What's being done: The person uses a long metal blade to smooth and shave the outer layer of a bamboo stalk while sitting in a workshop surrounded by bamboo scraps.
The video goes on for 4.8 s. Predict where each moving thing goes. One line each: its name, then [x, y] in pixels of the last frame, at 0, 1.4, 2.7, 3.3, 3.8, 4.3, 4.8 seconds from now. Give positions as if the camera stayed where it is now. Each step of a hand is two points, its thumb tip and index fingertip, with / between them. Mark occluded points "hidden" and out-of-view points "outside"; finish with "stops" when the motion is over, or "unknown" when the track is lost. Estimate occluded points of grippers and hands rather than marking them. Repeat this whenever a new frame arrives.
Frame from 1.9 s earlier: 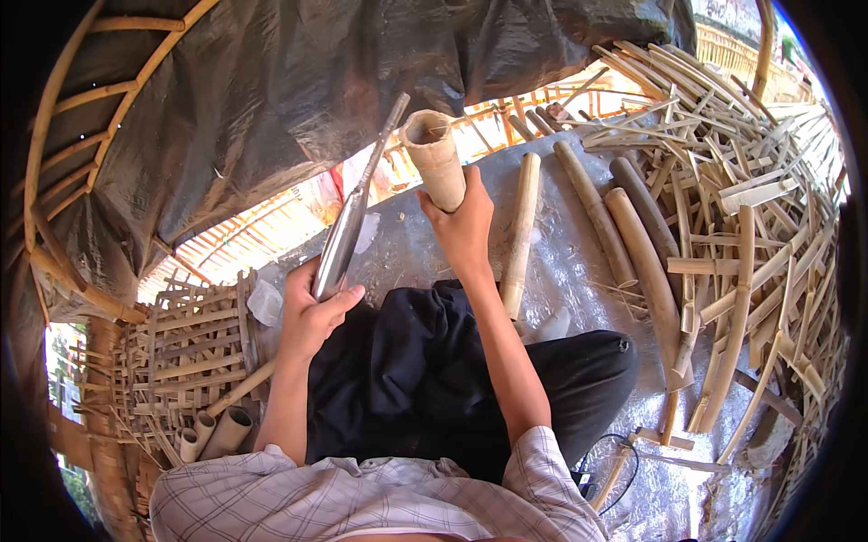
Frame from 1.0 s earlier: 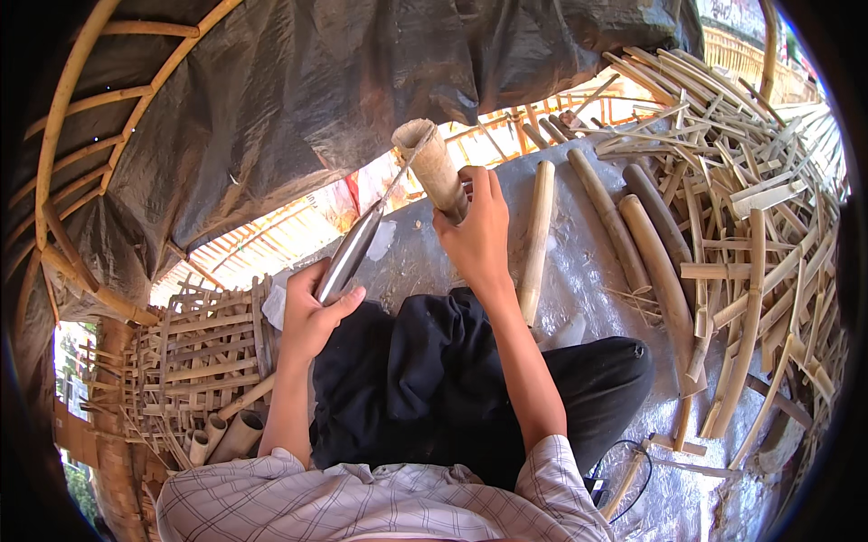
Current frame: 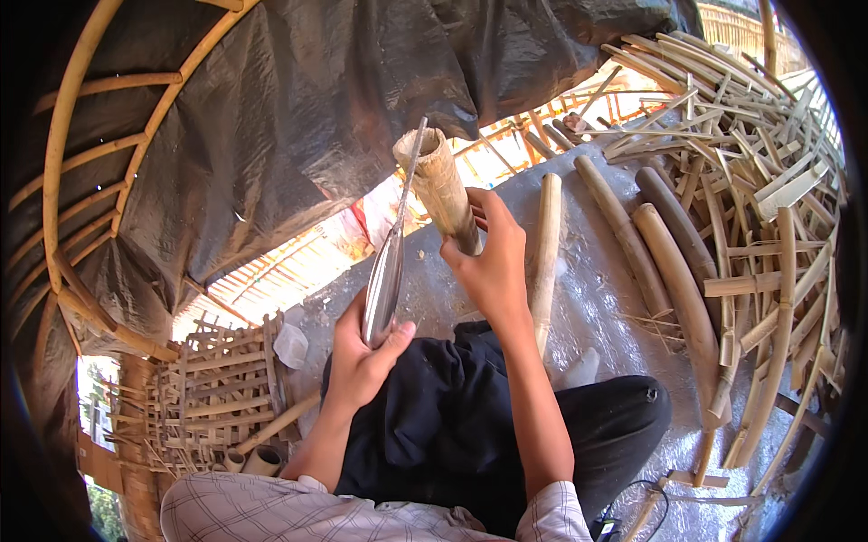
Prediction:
long metal knife with steel handle: [395, 237] [348, 288] [302, 332] [326, 301] [364, 297] [346, 268] [324, 283]
wide hollow bamboo tube: [449, 203] [402, 230] [292, 286] [328, 277] [403, 272] [334, 226] [308, 275]
thick pale bamboo stick: [547, 260] [547, 260] [547, 260] [557, 261] [555, 249] [579, 153] [545, 82]
left hand: [409, 325]/[399, 310] [358, 389]/[362, 386] [297, 393]/[315, 417] [335, 380]/[346, 385] [365, 377]/[372, 383] [354, 342]/[354, 362] [350, 349]/[349, 365]
right hand: [452, 235]/[468, 195] [413, 264]/[425, 225] [522, 292]/[542, 258] [542, 315]/[574, 289] [540, 258]/[541, 261] [552, 262]/[567, 227] [611, 322]/[628, 241]

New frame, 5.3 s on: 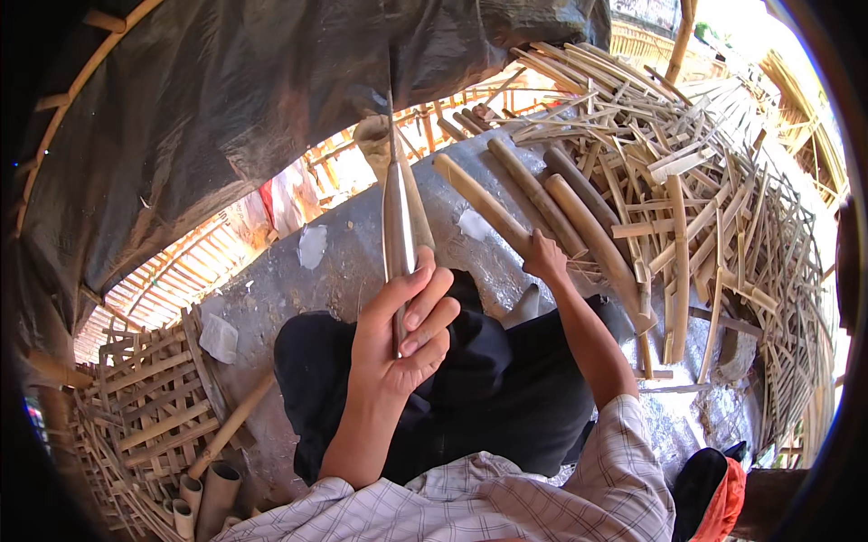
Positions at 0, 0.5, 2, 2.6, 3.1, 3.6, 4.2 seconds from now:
long metal knife with steel handle: [396, 196] [417, 204] [428, 190] [434, 210] [405, 215] [372, 238] [376, 210]
wide hollow bamboo tube: [407, 190] [415, 182] [430, 171] [437, 176] [402, 171] [354, 200] [367, 164]
thick pale bamboo stick: [488, 207] [522, 219] [522, 219] [522, 219] [491, 221] [510, 218] hidden
left hand: [420, 268]/[410, 291] [430, 292]/[426, 309] [400, 241]/[428, 289] [410, 257]/[439, 301] [391, 259]/[421, 301] [374, 256]/[401, 300] [372, 229]/[392, 270]
right hand: [529, 263]/[533, 242] [420, 224]/[416, 161] [413, 198]/[423, 171] [433, 221]/[435, 174] [528, 280]/[541, 245] [551, 258]/[554, 255] [716, 108]/[719, 55]

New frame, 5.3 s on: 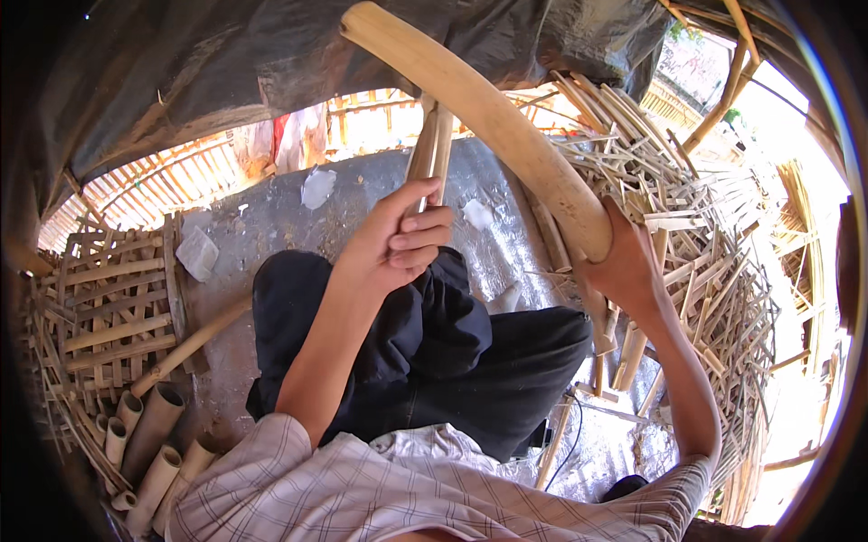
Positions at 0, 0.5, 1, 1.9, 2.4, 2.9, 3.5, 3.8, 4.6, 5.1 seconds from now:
long metal knife with steel handle: [423, 156] [405, 162] [400, 169] [359, 168] [396, 187] [420, 186] [412, 194] [426, 198] [423, 209] [425, 223]
wide hollow bamboo tube: [441, 156] [429, 149] [426, 152] [406, 165] [426, 154] [441, 141] [424, 125] [438, 172] [437, 157] [454, 117]
thick pale bamboo stick: [495, 119] [813, 201] [476, 101] [421, 118] [435, 154] [568, 120] [444, 163] [650, 140] [577, 151] [452, 192]
left hand: [433, 180]/[433, 202] [407, 204]/[405, 225] [395, 202]/[395, 224] [369, 199]/[362, 222] [402, 210]/[387, 233] [426, 215]/[409, 234] [424, 217]/[414, 230] [436, 224]/[422, 235] [439, 240]/[426, 243] [431, 254]/[415, 257]
right hand: [585, 256]/[596, 198] [771, 172]/[786, 133] [587, 227]/[587, 172] [557, 216]/[551, 168] [539, 244]/[528, 191] [566, 193]/[572, 120] [534, 244]/[529, 204] [600, 161]/[616, 122] [589, 199]/[595, 155] [508, 273]/[512, 251]

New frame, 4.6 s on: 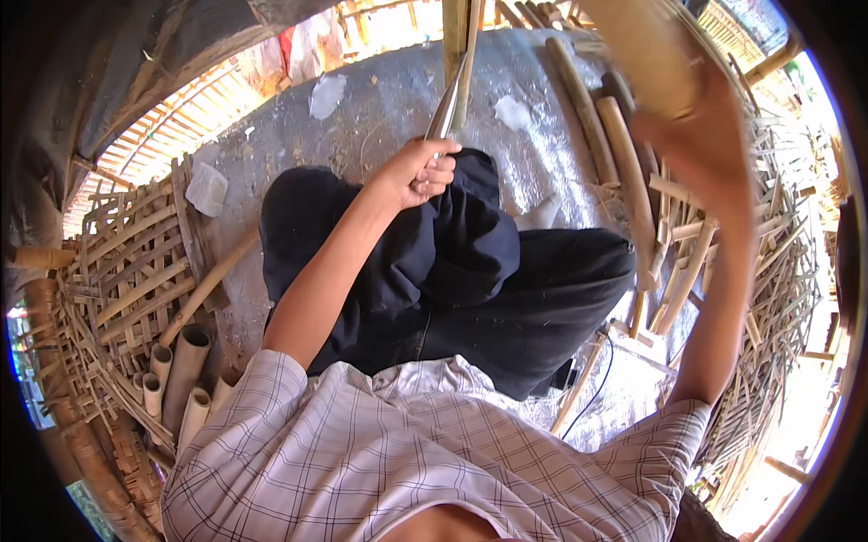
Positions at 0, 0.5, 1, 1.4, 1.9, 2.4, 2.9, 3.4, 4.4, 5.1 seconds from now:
long metal knife with steel handle: [446, 108] [454, 124] [437, 119] [456, 131] [430, 131] [384, 91] [393, 88] [394, 87] [387, 127] [381, 142]
wide hollow bamboo tube: [460, 47] [479, 7] [448, 74] [513, 25] [466, 1] [429, 5] outside [461, 48] [465, 29] [406, 61]
thick pale bamboo stick: [644, 47] [479, 89] [721, 60] [484, 99] [463, 61] [448, 95] [460, 91] [532, 59] [447, 119] [452, 68]
left hand: [466, 144]/[452, 148] [461, 159]/[441, 164] [451, 153]/[433, 158] [466, 164]/[452, 162] [438, 167]/[427, 165] [364, 119]/[351, 115] [361, 110]/[355, 106] [362, 111]/[356, 104] [351, 140]/[352, 134] [357, 162]/[350, 157]
right hand: [658, 116]/[668, 59] [553, 187]/[559, 161] [644, 71]/[674, 23] [562, 187]/[566, 165] [537, 173]/[547, 146] [507, 190]/[516, 171] [509, 191]/[517, 170] [501, 131]/[520, 113] [486, 186]/[497, 169] [482, 111]/[489, 98]

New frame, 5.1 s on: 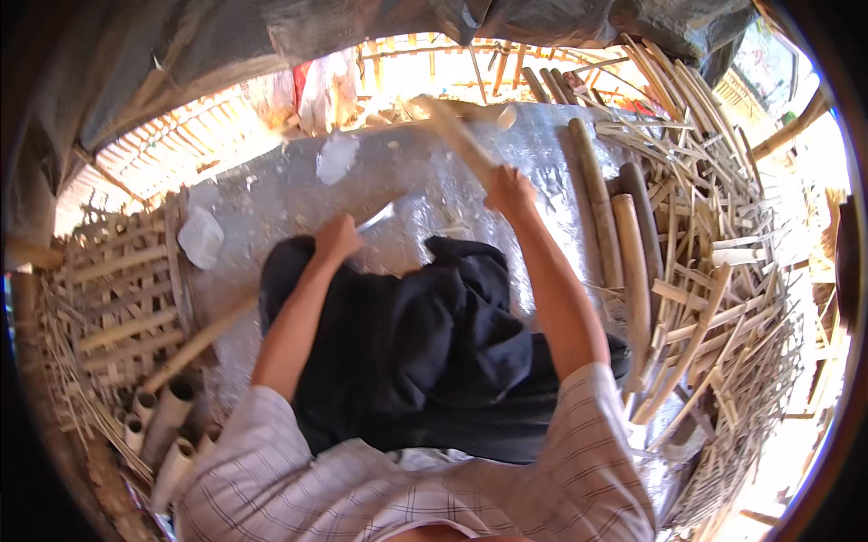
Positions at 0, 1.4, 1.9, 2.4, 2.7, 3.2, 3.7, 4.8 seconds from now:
long metal knife with steel handle: [380, 217] [375, 185] [366, 194] [356, 203] stops
thick pale bamboo stick: [461, 142] [481, 182] [478, 193] [488, 194] stops
greenish bamboo tube: hidden hidden hidden [434, 113] [434, 113] [444, 130] [444, 112] [449, 135]
left hand: [354, 236]/[346, 227] [344, 211]/[335, 196] [413, 169]/[413, 147] [417, 165]/[414, 150] [410, 167]/[409, 158] [426, 175]/[420, 163] [428, 171]/[420, 158] [420, 170]/[420, 165]
right hand: [489, 197]/[497, 182] [514, 254]/[525, 236] [514, 243]/[530, 227] [443, 103]/[445, 97] [446, 130]/[447, 128] [448, 176]/[450, 166] [440, 129]/[444, 125] [443, 167]/[457, 151]

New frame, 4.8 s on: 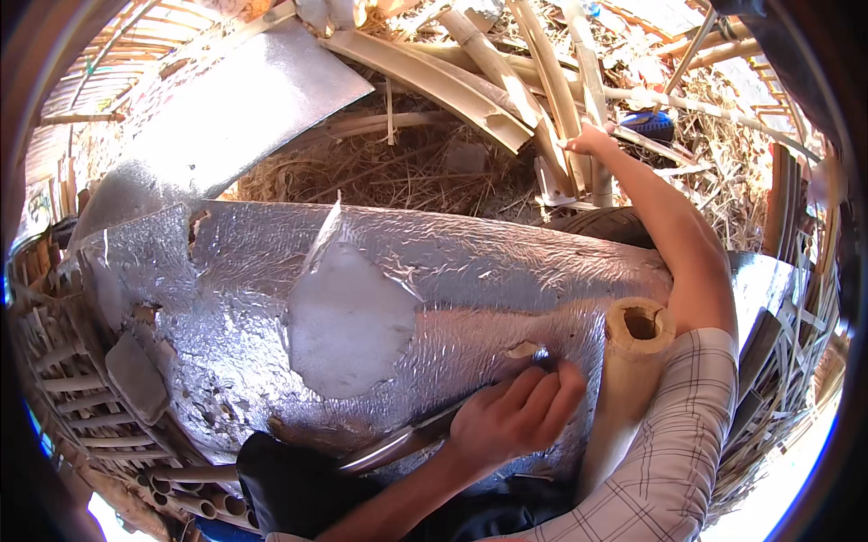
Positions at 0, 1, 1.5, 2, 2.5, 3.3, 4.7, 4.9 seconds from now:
wide hollow bamboo tube: [551, 81] [555, 95] [570, 0] [804, 220] outside hidden hidden hidden
greenish bamboo tube: [593, 98] [589, 93] outside hidden outside [689, 474] outside hidden
left hand: [554, 382]/[560, 372] [565, 387]/[572, 382] [584, 367]/[579, 361] [602, 342]/[585, 330] outside unknown
right hand: [563, 148]/[591, 125] [566, 148]/[588, 132] [643, 43]/[662, 30] [792, 277]/[829, 206] outside/[561, 522] [656, 488]/[686, 485] unknown

